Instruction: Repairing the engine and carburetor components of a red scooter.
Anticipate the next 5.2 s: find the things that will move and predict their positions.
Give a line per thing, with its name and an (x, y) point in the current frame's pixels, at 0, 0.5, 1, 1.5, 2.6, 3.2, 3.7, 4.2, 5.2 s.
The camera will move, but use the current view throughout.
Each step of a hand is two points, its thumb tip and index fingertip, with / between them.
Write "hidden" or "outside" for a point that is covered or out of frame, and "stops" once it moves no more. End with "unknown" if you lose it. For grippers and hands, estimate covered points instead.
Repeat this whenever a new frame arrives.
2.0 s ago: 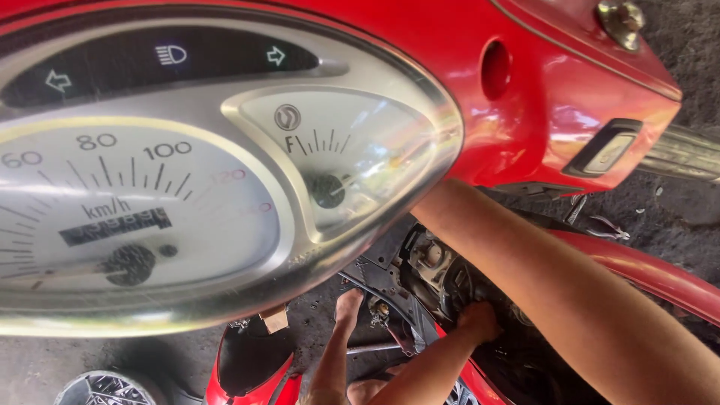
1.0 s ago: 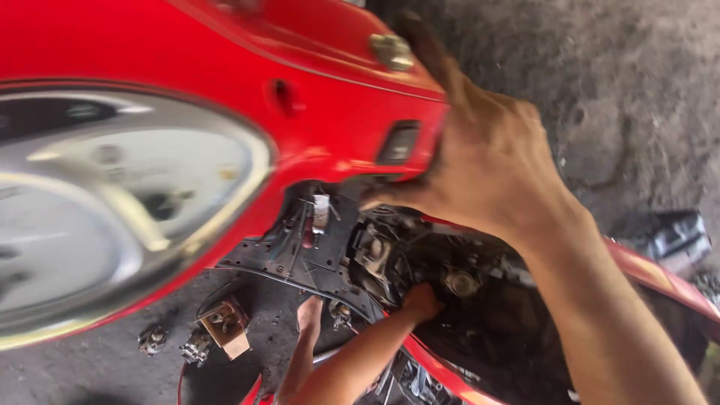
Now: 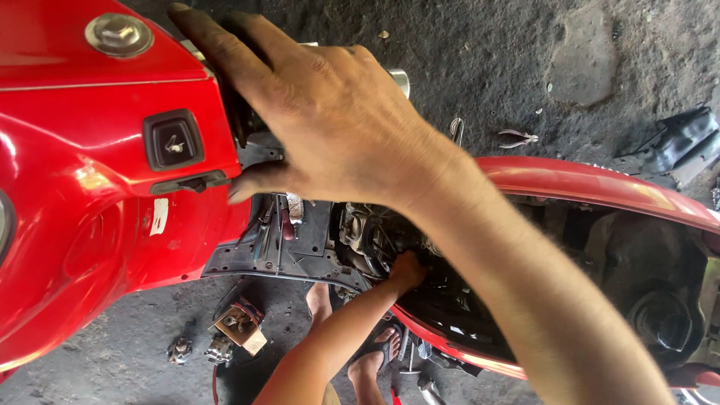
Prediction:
black ribbed throttle grip: hidden (296, 109) (293, 102) (294, 97) (277, 99) (288, 95) (281, 94) (273, 94) (338, 82)
right hand: (252, 206)/outside (297, 139)/(277, 31) (289, 131)/(283, 21) (287, 122)/(292, 21) (311, 77)/(289, 8) (290, 108)/(304, 24) (394, 305)/(412, 298) (391, 324)/(397, 320) (452, 215)/(463, 214)

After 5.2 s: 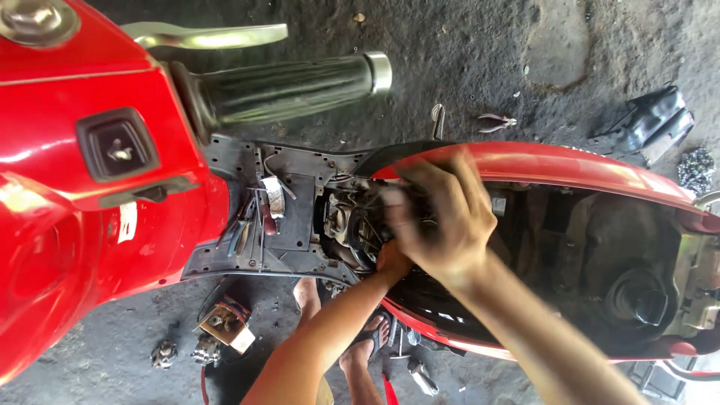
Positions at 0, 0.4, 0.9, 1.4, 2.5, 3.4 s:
right hand: (427, 213)/(439, 211) (430, 277)/(432, 280) (426, 270)/(428, 268) (426, 272)/(427, 269) (426, 272)/(428, 268) (424, 266)/(431, 262)

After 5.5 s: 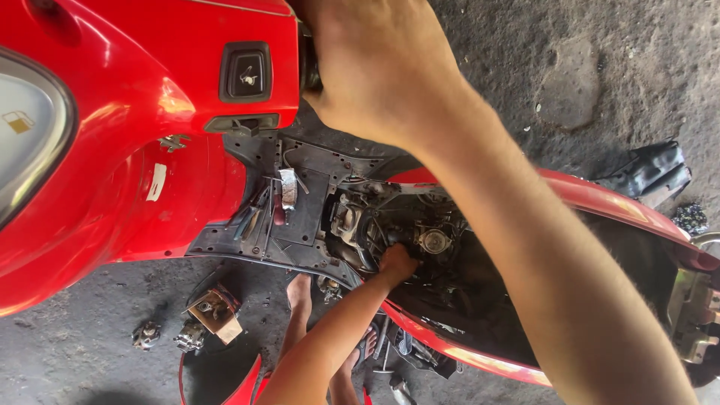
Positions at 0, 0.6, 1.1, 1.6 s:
black ribbed throttle grip: (313, 65) (301, 64) (298, 64) (304, 60)
right hand: (287, 72)/(286, 6) (292, 45)/(293, 12) (280, 40)/(295, 13) (285, 22)/(307, 20)

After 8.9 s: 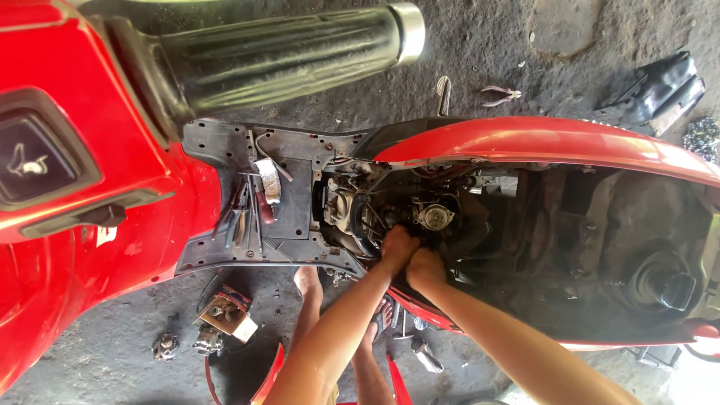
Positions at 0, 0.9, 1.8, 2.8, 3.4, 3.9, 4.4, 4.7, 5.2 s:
left hand: (415, 240)/(405, 236) (418, 240)/(405, 238) (418, 239)/(404, 237) (420, 240)/(402, 234) (419, 240)/(404, 237) (419, 238)/(403, 234) (422, 237)/(406, 237) (414, 239)/(399, 241) (365, 181)/(340, 167)
right hand: (414, 262)/(416, 260) (418, 253)/(424, 251) (421, 250)/(423, 253) (420, 251)/(422, 255) (420, 250)/(422, 254) (420, 251)/(422, 254) (418, 252)/(422, 251) (409, 260)/(414, 262) (432, 210)/(435, 206)

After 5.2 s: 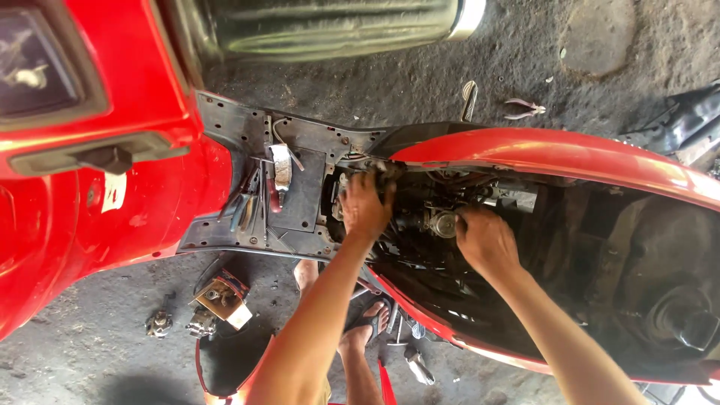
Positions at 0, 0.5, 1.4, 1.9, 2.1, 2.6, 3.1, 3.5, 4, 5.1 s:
left hand: (388, 183)/(365, 166) (397, 187)/(377, 171) stops
right hand: (454, 221)/(456, 217) (454, 205)/(455, 200) (445, 203)/(449, 204) (441, 203)/(449, 203) (449, 207)/(451, 204) (450, 208)/(450, 199) (439, 200)/(446, 202) (442, 209)/(445, 200) (435, 205)/(444, 205) (444, 206)/(450, 204)

